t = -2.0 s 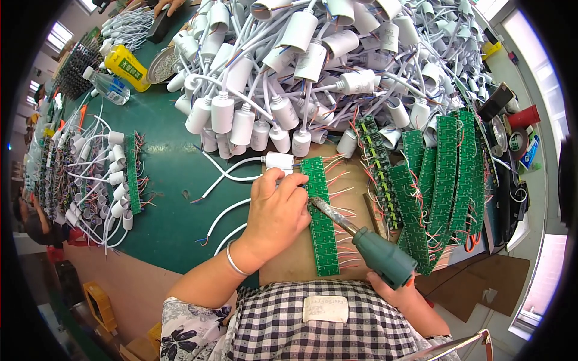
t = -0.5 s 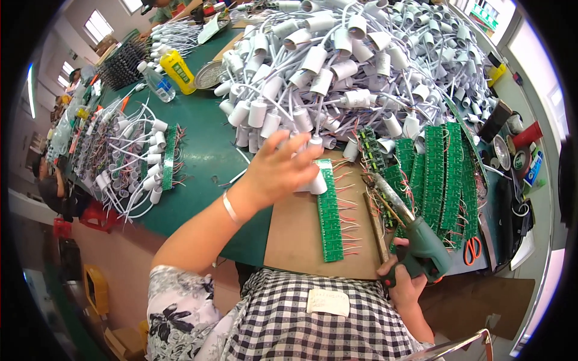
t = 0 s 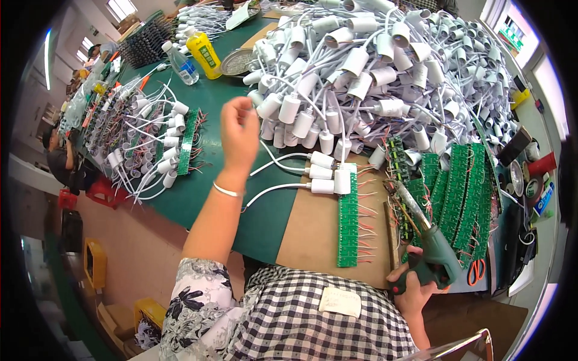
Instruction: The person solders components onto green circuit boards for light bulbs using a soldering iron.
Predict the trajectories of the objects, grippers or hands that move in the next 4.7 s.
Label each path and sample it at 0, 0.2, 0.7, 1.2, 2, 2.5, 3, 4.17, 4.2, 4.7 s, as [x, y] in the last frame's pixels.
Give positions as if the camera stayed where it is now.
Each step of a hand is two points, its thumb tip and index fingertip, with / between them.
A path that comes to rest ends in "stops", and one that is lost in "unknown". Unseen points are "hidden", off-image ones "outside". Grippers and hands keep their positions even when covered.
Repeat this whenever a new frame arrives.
green soldering gun: [437, 247] [437, 245] [431, 242] [431, 241] [382, 239] [379, 235] [393, 230] [402, 269] [403, 269] [396, 270]
white lamp socket with cable: hidden [254, 80] [254, 68] [194, 42] [339, 243] [333, 252] [325, 242] [326, 207] stops
left hand: [255, 113]/[250, 101] [251, 91]/[250, 79] [257, 64]/[252, 73] [185, 40]/[186, 40] [347, 249]/[348, 241] [343, 257]/[344, 251] [336, 243]/[334, 239] [329, 210]/[329, 207] stops
right hand: [405, 275]/[415, 250] [406, 273]/[416, 247] [402, 270]/[409, 248] [404, 269]/[410, 246] [348, 257]/[358, 242] [348, 256]/[352, 245] [355, 248]/[363, 241] [383, 287]/[384, 274] [382, 287]/[383, 275] [376, 290]/[381, 274]

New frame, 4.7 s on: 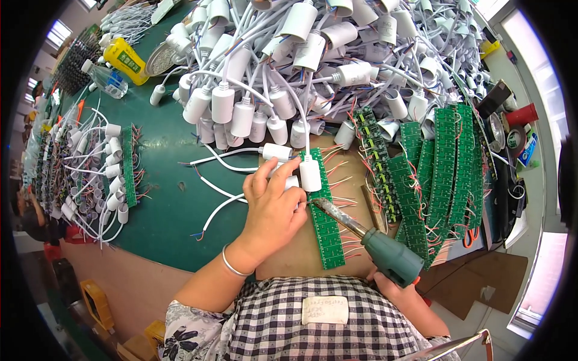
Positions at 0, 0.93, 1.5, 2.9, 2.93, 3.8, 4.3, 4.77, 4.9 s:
green soldering gun: [388, 253] [395, 256] [395, 257] [389, 255] [388, 255] [399, 258] [418, 243] [417, 235] [417, 235]
white lamp socket with cable: [294, 207] [293, 207] [292, 208] [293, 202] [293, 202] [295, 202] [286, 187] [286, 200] [286, 200]
white lamp socket with cable: [157, 95] [157, 95] [157, 95] [157, 95] [157, 95] [157, 95] [157, 95] [162, 90] [167, 85]
right hand: [370, 278]/[372, 260] [375, 273]/[376, 259] [379, 278]/[378, 251] [370, 279]/[374, 262] [370, 279]/[373, 262] [378, 278]/[378, 250] [393, 268]/[398, 239] [396, 263]/[400, 235] [395, 264]/[400, 234]

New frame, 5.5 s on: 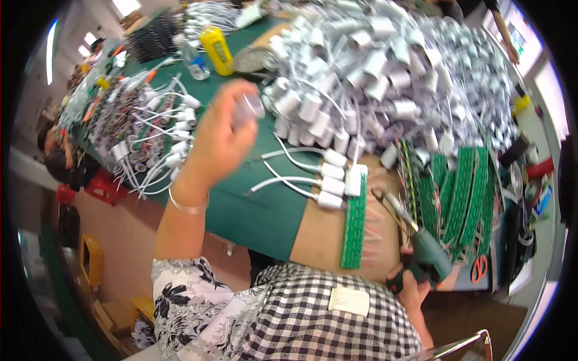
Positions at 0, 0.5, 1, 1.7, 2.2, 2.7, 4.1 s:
green soldering gun: [429, 251] [419, 264] [415, 272] [405, 277] [400, 273] [405, 280] [399, 282]
white lamp socket with cable: [247, 108] [314, 221] [325, 208] [322, 211] [323, 212] [323, 212] [330, 214]
left hand: [247, 120]/[249, 91] [329, 223]/[331, 217] [331, 220]/[336, 216] stops
right hand: [404, 272]/[411, 249] [398, 281]/[405, 256] [396, 292]/[402, 265] [390, 293]/[396, 266] [387, 289]/[390, 267] [384, 290]/[389, 271] [382, 292]/[384, 278]

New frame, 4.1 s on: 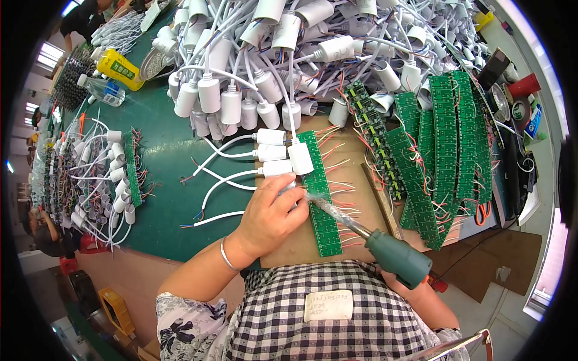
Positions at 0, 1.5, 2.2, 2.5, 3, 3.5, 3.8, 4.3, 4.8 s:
green soldering gun: [395, 255] [421, 221] [416, 229] [410, 239] [419, 236] [411, 248] [409, 246] [408, 246] [409, 206]
white lamp socket with cable: hidden [157, 65] hidden [250, 222] [285, 234] [292, 229] [288, 228] [287, 230] [278, 242]
left hand: [297, 209]/[300, 203] [174, 55]/[156, 55] unknown
right hand: [378, 268]/[376, 254] [401, 253]/[400, 225] [397, 255]/[404, 225] [392, 260]/[391, 233] [395, 263]/[395, 238] [394, 270]/[396, 239] [392, 272]/[394, 236] [390, 271]/[393, 237] [384, 242]/[377, 193]

